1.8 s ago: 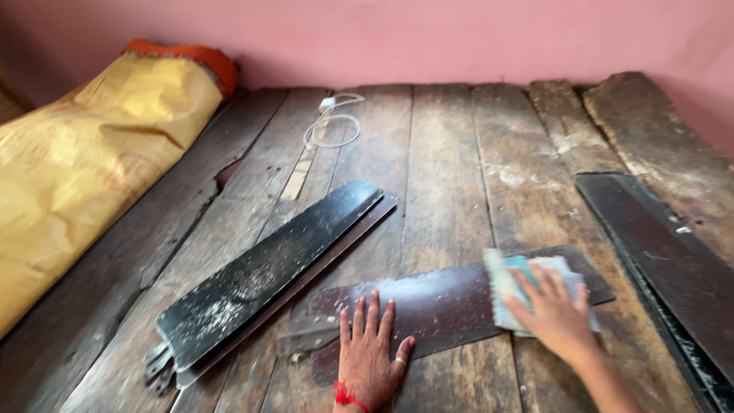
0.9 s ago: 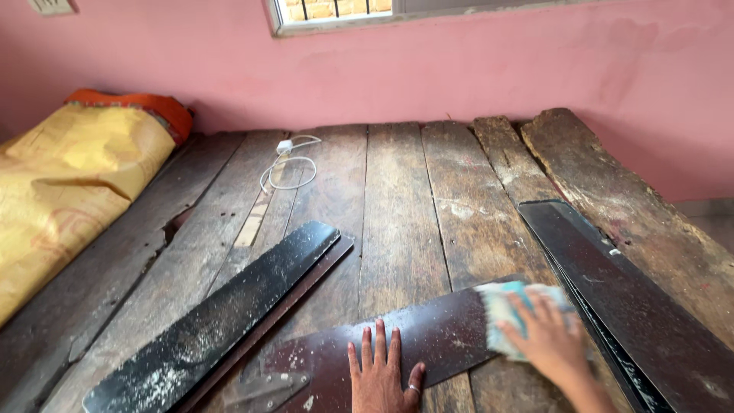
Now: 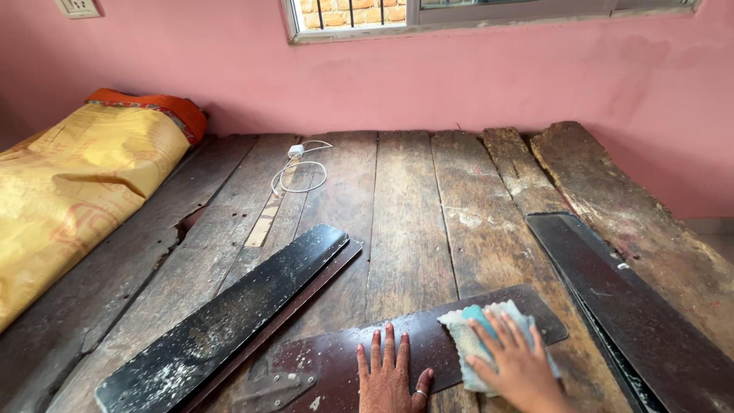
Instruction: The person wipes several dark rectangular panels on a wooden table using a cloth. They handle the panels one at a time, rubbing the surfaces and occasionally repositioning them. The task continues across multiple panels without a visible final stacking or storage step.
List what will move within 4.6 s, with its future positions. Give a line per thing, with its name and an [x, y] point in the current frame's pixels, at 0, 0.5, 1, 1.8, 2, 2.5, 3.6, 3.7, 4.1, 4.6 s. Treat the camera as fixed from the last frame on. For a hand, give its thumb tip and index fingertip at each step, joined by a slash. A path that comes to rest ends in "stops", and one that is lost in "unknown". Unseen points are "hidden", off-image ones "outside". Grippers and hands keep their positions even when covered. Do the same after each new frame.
blue and white cloth: [493, 342] [477, 332] [434, 338] [404, 348] [421, 352] [342, 368] [348, 372] [370, 363] [435, 329] [529, 316]
dark maroon fan blade panel: [413, 350] [411, 348] [414, 355] [438, 347] [423, 351] [409, 353] [432, 351] [437, 352] [418, 350] [435, 353]
left hand: [430, 371]/[400, 334] [428, 375]/[400, 336] [421, 387]/[389, 341] [340, 386]/[296, 340] [313, 394]/[269, 345] [306, 394]/[253, 350] [337, 401]/[296, 352] [335, 399]/[297, 354] [368, 377]/[340, 339] [416, 376]/[380, 334]
right hand: [480, 352]/[484, 316] [465, 341]/[469, 307] [421, 353]/[424, 314] [384, 371]/[378, 333] [401, 366]/[393, 334] [321, 378]/[318, 341] [329, 389]/[329, 349] [357, 376]/[356, 339] [411, 339]/[412, 309] [501, 314]/[507, 288]

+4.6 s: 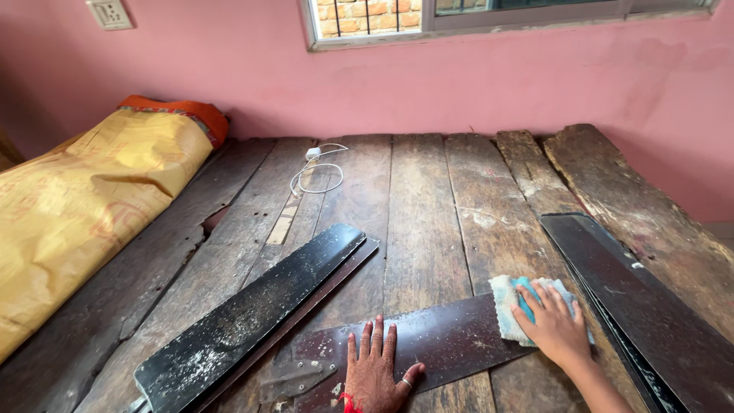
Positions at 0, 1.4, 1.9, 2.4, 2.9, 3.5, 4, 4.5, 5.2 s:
blue and white cloth: [534, 309] [505, 316] [514, 314] [358, 339] [346, 337] [421, 326] [430, 328] [412, 339] [478, 323]
left hand: [422, 363]/[388, 323] [414, 358]/[380, 316] [358, 353]/[313, 314] [348, 366]/[298, 327] [345, 369]/[292, 325] [356, 373]/[298, 324] [359, 374]/[307, 325] [357, 376]/[318, 336] [414, 383]/[377, 325]
right hand: [507, 307]/[513, 282] [481, 319]/[489, 292] [487, 320]/[492, 287] [342, 356]/[342, 328] [337, 340]/[329, 330] [396, 338]/[394, 304] [403, 333]/[404, 299] [397, 349]/[396, 319] [458, 328]/[460, 302]

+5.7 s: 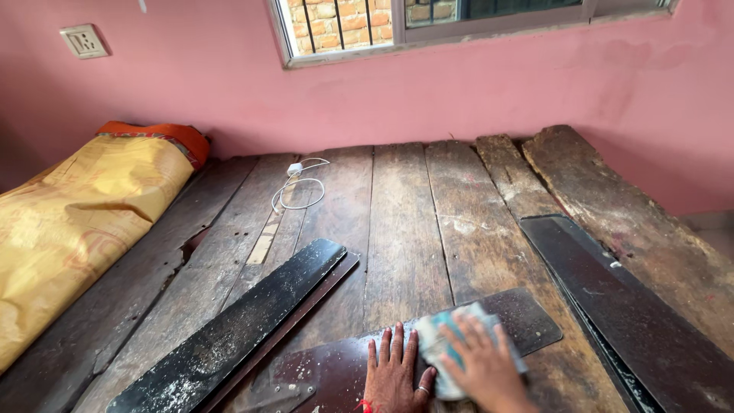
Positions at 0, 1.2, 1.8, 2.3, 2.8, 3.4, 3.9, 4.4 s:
blue and white cloth: [464, 346] [477, 339] [485, 341] [512, 336] [420, 359] [364, 375] [391, 405] [408, 382]
dark maroon fan blade panel: [411, 357] [409, 359] [420, 367] [421, 363] [430, 361] [425, 357] [423, 360] [416, 365]
left hand: [432, 371]/[408, 331] [449, 377]/[412, 333] [455, 385]/[411, 336] [399, 395]/[352, 342] [377, 396]/[334, 343] [338, 386]/[302, 348] [302, 384]/[291, 344] [300, 397]/[277, 347]
right hand: [449, 352]/[449, 318] [459, 348]/[462, 314] [460, 348]/[466, 316] [483, 341]/[491, 308] [396, 369]/[395, 331] [347, 392]/[344, 350] outside/[365, 385] [386, 407]/[376, 363]

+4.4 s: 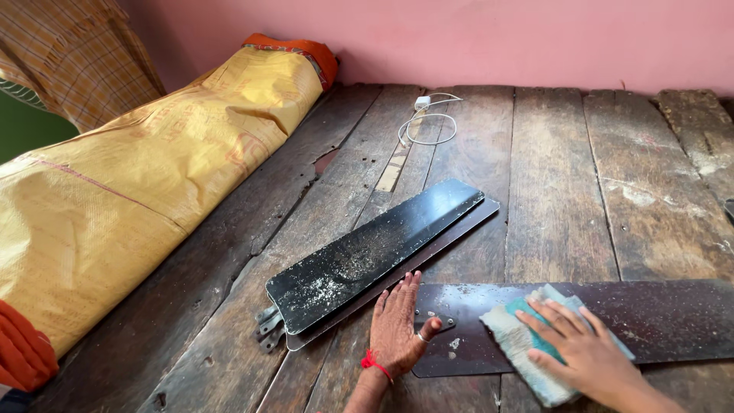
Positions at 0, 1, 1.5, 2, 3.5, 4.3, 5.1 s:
blue and white cloth: [548, 340] [494, 313] [643, 303] [709, 308] [635, 314] [576, 319] [532, 318]
dark maroon fan blade panel: [579, 326] [591, 321] [577, 324] [570, 321] [550, 321] [564, 323] [569, 323]
left hand: [444, 322]/[413, 272] [471, 343]/[430, 283] [482, 326]/[454, 284] [550, 326]/[513, 282] [592, 326]/[534, 279] [545, 344]/[508, 291] [469, 321]/[437, 281]
right hand: [520, 356]/[509, 311] [476, 318]/[479, 283] [600, 292]/[611, 265] [660, 300]/[676, 270] [599, 309]/[611, 281] [546, 317]/[558, 286] [505, 318]/[514, 286]

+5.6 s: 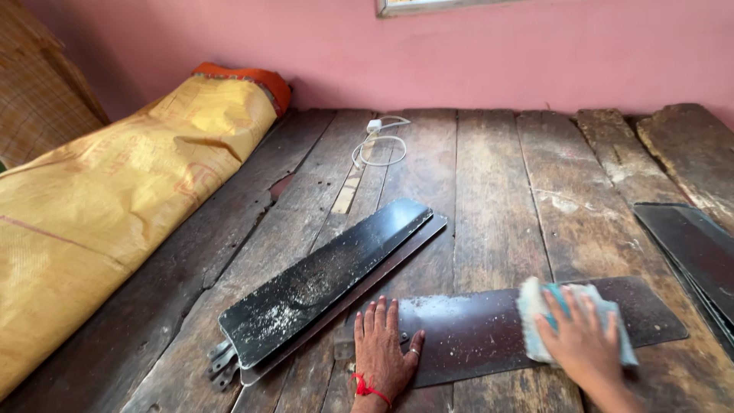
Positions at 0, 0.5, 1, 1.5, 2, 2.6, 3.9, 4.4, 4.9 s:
blue and white cloth: [571, 322] [446, 322] [463, 317] [573, 316] [503, 318] [568, 327] [662, 313] [601, 319] [525, 309]
dark maroon fan blade panel: [514, 329] [523, 324] [519, 326] [512, 328] [510, 326] [500, 324] [517, 324] [512, 326] [501, 326]
left hand: [421, 332]/[389, 299] [431, 330]/[384, 289] [442, 345]/[397, 296] [447, 358]/[408, 301] [462, 375]/[426, 310] [512, 368]/[472, 306] [560, 362]/[504, 298] [546, 362]/[499, 294] [516, 352]/[468, 292]
right hand: [534, 319]/[544, 290] [429, 327]/[428, 296] [440, 321]/[446, 289] [532, 311]/[544, 281] [477, 323]/[481, 292] [544, 327]/[550, 296] [618, 305]/[629, 279] [567, 321]/[573, 293] [496, 310]/[502, 284]

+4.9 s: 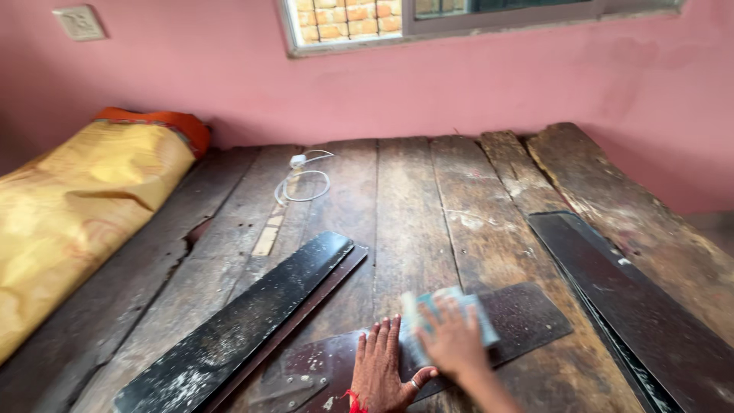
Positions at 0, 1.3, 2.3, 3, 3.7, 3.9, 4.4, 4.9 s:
blue and white cloth: [447, 325] [510, 317] [428, 338] [390, 392] [376, 363] [325, 369] [452, 332] [539, 323]
dark maroon fan blade panel: [422, 348] [431, 349] [431, 342] [440, 346] [445, 341] [446, 344] [429, 343] [428, 351]
left hand: [436, 373]/[390, 317] [357, 374]/[314, 336] [362, 373]/[313, 334] [311, 366]/[307, 328] [261, 363]/[295, 330] [277, 362]/[290, 331] [357, 356]/[319, 327] [413, 370]/[380, 326]
right hand: [420, 330]/[426, 302] [477, 316]/[488, 288] [402, 349]/[406, 314] outside/[362, 371] [352, 375]/[352, 344] [297, 381]/[303, 349] [425, 337]/[428, 311] [506, 323]/[512, 295]

